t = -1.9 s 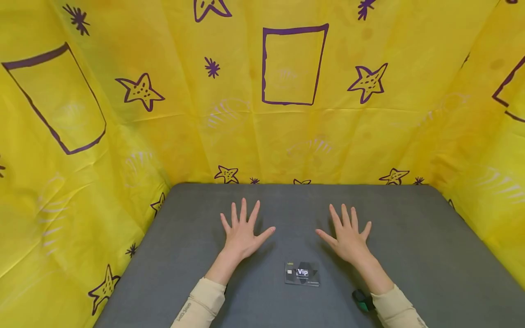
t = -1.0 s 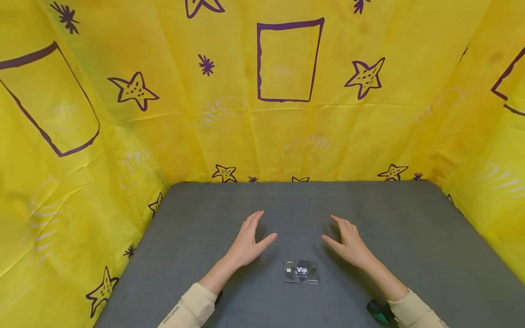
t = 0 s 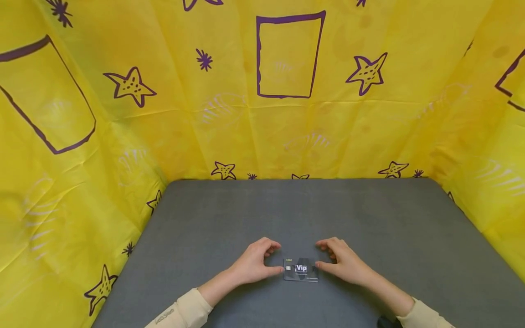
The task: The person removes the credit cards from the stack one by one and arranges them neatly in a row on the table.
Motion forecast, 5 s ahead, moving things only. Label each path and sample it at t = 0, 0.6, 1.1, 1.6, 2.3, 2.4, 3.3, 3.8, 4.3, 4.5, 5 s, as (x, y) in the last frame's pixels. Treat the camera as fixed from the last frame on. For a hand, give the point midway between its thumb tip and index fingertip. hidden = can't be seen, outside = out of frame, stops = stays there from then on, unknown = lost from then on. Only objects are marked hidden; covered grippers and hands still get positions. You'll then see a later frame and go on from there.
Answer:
black patterned VIP card: (300, 270) (301, 270) (301, 270) (301, 269) (298, 267) (297, 265) (259, 230) (246, 218) (234, 211) (230, 208) (226, 208)
left hand: (280, 262) (285, 271) (285, 272) (286, 272) (283, 270) (281, 268) (245, 232) (233, 219) (221, 212) (217, 210) (214, 209)
right hand: (314, 257) (308, 271) (308, 274) (308, 274) (307, 273) (304, 271) (266, 234) (252, 220) (239, 213) (236, 211) (232, 209)

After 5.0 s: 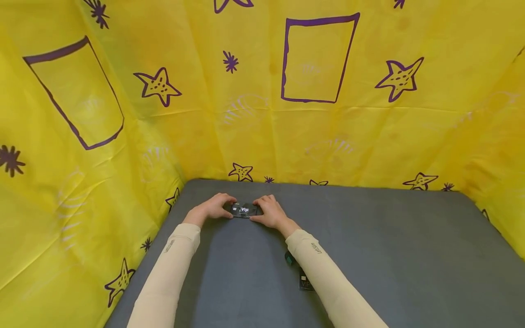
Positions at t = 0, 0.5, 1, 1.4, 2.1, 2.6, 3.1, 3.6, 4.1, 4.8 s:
plain black chip card: (306, 282) (306, 282) (306, 282) (306, 282) (306, 282) (306, 282) (306, 282) (306, 282) (306, 282) (326, 285)
left hand: (231, 210) (231, 211) (230, 211) (230, 210) (249, 219) (272, 236) (291, 251) (302, 270) (305, 279) (304, 281)
right hand: (248, 212) (248, 212) (247, 212) (251, 212) (265, 219) (282, 233) (306, 249) (320, 264) (327, 277) (326, 284)

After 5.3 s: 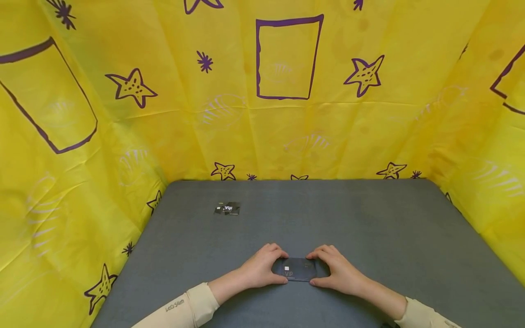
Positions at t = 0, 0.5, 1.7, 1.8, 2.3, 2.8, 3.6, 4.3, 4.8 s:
plain black chip card: (300, 270) (300, 269) (293, 263) (291, 261) (281, 251) (270, 240) (261, 221) (255, 214) (254, 210)
left hand: (285, 272) (286, 273) (280, 266) (278, 264) (268, 254) (257, 243) (248, 223) (244, 216) (243, 212)
right hand: (306, 273) (306, 273) (300, 268) (298, 266) (288, 255) (276, 243) (266, 223) (260, 215) (258, 212)

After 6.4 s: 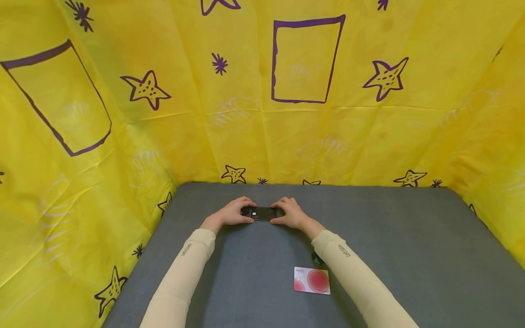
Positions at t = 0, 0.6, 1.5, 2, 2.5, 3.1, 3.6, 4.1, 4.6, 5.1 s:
left hand: (252, 215) (254, 214) (275, 226) (282, 240) (292, 259) (298, 273) (299, 281) stops
right hand: (268, 216) (270, 216) (287, 230) (302, 241) (315, 258) (323, 269) (321, 281) (320, 287) stops

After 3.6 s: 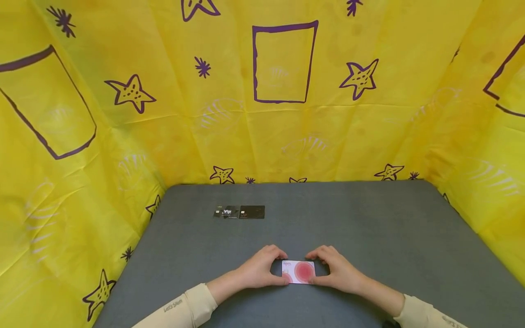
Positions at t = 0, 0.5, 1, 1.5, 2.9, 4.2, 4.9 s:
white card with red circles: (299, 272) (298, 272) (298, 272) (298, 272) (297, 256) (289, 229) (282, 216)
left hand: (285, 274) (285, 276) (285, 276) (285, 276) (284, 258) (278, 231) (271, 219)
right hand: (306, 272) (305, 277) (305, 277) (305, 277) (303, 261) (295, 232) (287, 220)

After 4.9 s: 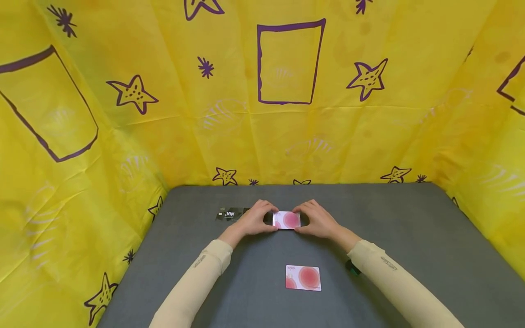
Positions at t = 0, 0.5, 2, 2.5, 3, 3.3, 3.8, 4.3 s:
left hand: (275, 222) (273, 218) (271, 217) (270, 217) (270, 216) (271, 215) (276, 223) (280, 238)
right hand: (291, 223) (288, 218) (286, 218) (286, 218) (288, 218) (292, 219) (301, 225) (307, 238)

